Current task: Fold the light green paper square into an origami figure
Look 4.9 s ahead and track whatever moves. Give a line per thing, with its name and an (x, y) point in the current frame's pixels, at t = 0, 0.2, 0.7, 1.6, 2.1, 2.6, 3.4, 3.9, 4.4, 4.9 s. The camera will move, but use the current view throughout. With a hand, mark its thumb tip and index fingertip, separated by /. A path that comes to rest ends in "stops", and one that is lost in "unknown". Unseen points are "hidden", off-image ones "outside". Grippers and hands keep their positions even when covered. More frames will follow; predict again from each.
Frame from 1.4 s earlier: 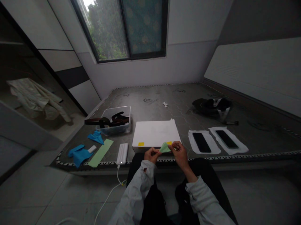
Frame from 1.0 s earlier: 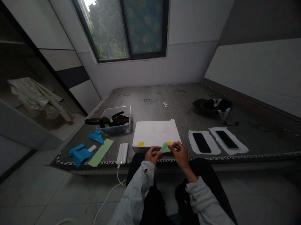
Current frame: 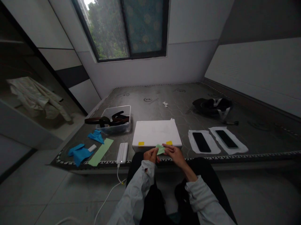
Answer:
left hand: (158, 147)/(161, 151) (158, 147)/(160, 150) (162, 151)/(163, 155) (163, 152)/(163, 149) (161, 151)/(161, 148) (162, 154)/(162, 148) (158, 153)/(161, 147) (156, 153)/(160, 150) (159, 151)/(159, 146) (161, 153)/(162, 151)
right hand: (164, 149)/(162, 144) (165, 149)/(163, 144) (164, 150)/(163, 151) (165, 148)/(166, 148) (162, 152)/(160, 150) (163, 156)/(161, 149) (165, 153)/(161, 148) (165, 151)/(161, 151) (162, 151)/(165, 147) (164, 152)/(162, 151)

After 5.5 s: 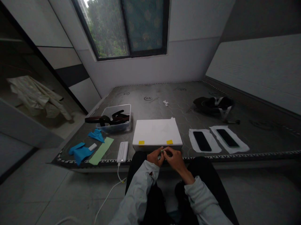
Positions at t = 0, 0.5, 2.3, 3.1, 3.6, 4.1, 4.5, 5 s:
right hand: (164, 152)/(162, 153) (164, 152)/(161, 152) (164, 149)/(163, 149) (164, 154)/(159, 149) (163, 151)/(160, 149) (163, 149)/(161, 149) (166, 151)/(162, 146) (166, 150)/(162, 145)

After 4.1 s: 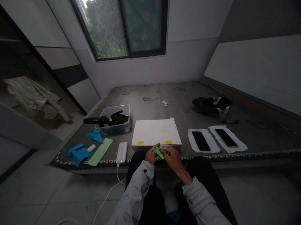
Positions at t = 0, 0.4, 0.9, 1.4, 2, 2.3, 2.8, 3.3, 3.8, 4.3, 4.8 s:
left hand: (156, 150)/(159, 145) (156, 150)/(156, 146) (159, 151)/(161, 149) (158, 151)/(159, 147) (160, 152)/(160, 151) (159, 152)/(159, 147) (159, 151)/(158, 147) (159, 150)/(158, 149) (158, 149)/(157, 148) (161, 154)/(164, 150) (159, 153)/(162, 151)
right hand: (162, 150)/(160, 149) (165, 151)/(160, 146) (165, 151)/(161, 145) (165, 151)/(160, 147) (163, 152)/(159, 148) (163, 151)/(159, 148) (164, 154)/(163, 146) (166, 152)/(163, 153) (168, 153)/(163, 147) (167, 154)/(165, 151) (167, 150)/(167, 148)

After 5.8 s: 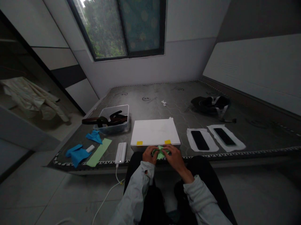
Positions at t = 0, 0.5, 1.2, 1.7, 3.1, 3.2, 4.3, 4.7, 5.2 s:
right hand: (163, 150)/(161, 150) (160, 157)/(157, 149) (163, 150)/(161, 149) (160, 155)/(157, 150) (163, 152)/(160, 150) (163, 152)/(160, 149) (164, 150)/(162, 147) stops

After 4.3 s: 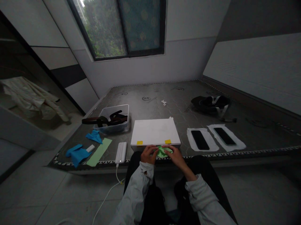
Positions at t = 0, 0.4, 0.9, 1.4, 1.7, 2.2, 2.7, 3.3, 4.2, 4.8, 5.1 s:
left hand: (157, 150)/(158, 148) (160, 154)/(161, 152) (159, 150)/(156, 148) (160, 151)/(160, 147) (161, 152)/(162, 148) (164, 157)/(163, 151) (162, 153)/(161, 152) (160, 152)/(159, 151) (158, 148)/(156, 146) stops
right hand: (165, 150)/(162, 147) (165, 149)/(163, 148) (164, 149)/(164, 150) (165, 148)/(166, 148) (165, 149)/(167, 148) (169, 152)/(169, 148) (168, 145)/(166, 147) (164, 155)/(161, 149) (164, 149)/(162, 150) (163, 148)/(162, 147) (162, 151)/(163, 143)

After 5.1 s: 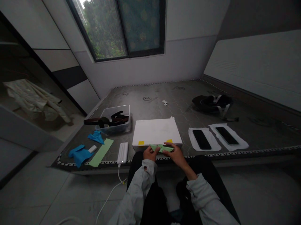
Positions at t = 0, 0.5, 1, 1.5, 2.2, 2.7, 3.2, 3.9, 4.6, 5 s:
left hand: (159, 147)/(157, 146) (160, 149)/(157, 148) (160, 149)/(159, 148) (155, 146)/(158, 145) (160, 151)/(162, 146) (165, 153)/(163, 146) (165, 152)/(163, 147) (164, 153)/(162, 147) (156, 148)/(156, 146) (157, 147)/(157, 145)
right hand: (163, 151)/(164, 143) (165, 148)/(164, 144) (168, 145)/(165, 145) (172, 142)/(169, 143) (168, 145)/(166, 143) (169, 145)/(167, 142) (167, 146)/(166, 142) (166, 149)/(165, 142) (169, 144)/(165, 149) (170, 143)/(164, 146)

